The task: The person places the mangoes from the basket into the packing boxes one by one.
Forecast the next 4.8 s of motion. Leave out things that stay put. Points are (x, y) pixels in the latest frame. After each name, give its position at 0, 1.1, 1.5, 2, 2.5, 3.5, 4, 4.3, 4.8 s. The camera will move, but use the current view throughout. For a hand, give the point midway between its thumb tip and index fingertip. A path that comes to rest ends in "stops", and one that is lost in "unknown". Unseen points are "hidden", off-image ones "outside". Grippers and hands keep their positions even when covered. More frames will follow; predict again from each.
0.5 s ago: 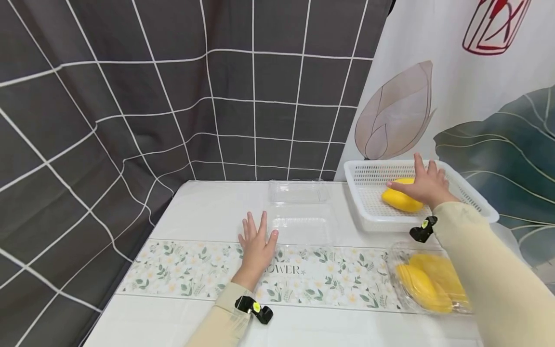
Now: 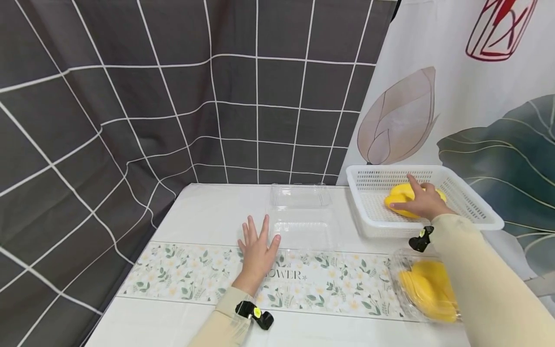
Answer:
small yellow mango: (402, 205) (398, 208) (397, 209) (382, 186) (337, 183) (290, 225) (285, 229) (283, 230) (282, 234)

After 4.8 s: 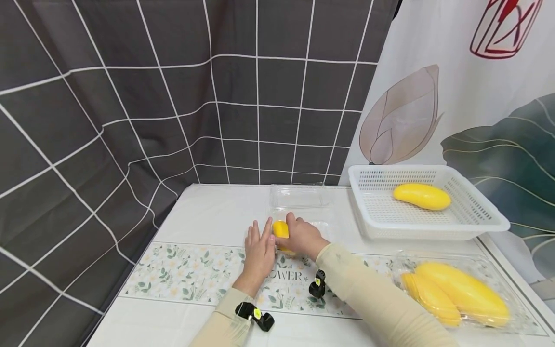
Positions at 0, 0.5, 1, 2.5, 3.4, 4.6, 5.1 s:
large yellow mango: (422, 197) (422, 197) (422, 197) (419, 194) (416, 197) (401, 209) (405, 203)
right hand: (283, 231) (285, 228) (324, 193) (423, 194) (424, 203) (409, 215) (409, 209)

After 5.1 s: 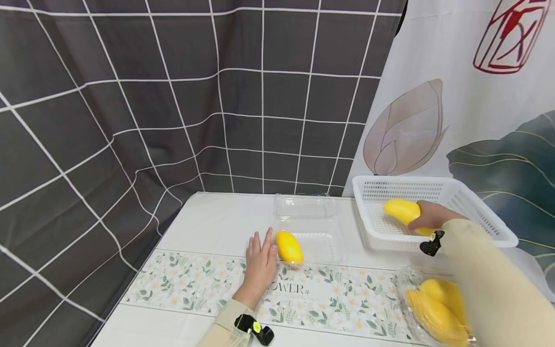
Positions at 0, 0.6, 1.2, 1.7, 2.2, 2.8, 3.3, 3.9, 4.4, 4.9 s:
large yellow mango: (409, 215) (376, 190) (331, 202) (313, 228) (308, 237) (312, 242) stops
right hand: (414, 221) (379, 195) (336, 208) (318, 232) (312, 237) (314, 243) (314, 218) (341, 214) (337, 215) (337, 200)

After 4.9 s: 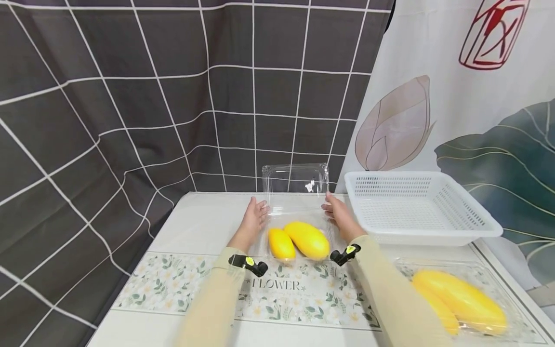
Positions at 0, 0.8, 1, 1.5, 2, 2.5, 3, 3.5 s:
left hand: (264, 200) (265, 201) (267, 210) (271, 233) unknown
right hand: (330, 196) (335, 198) (332, 208) (330, 232) (329, 238) (340, 232) (341, 235) (335, 235)

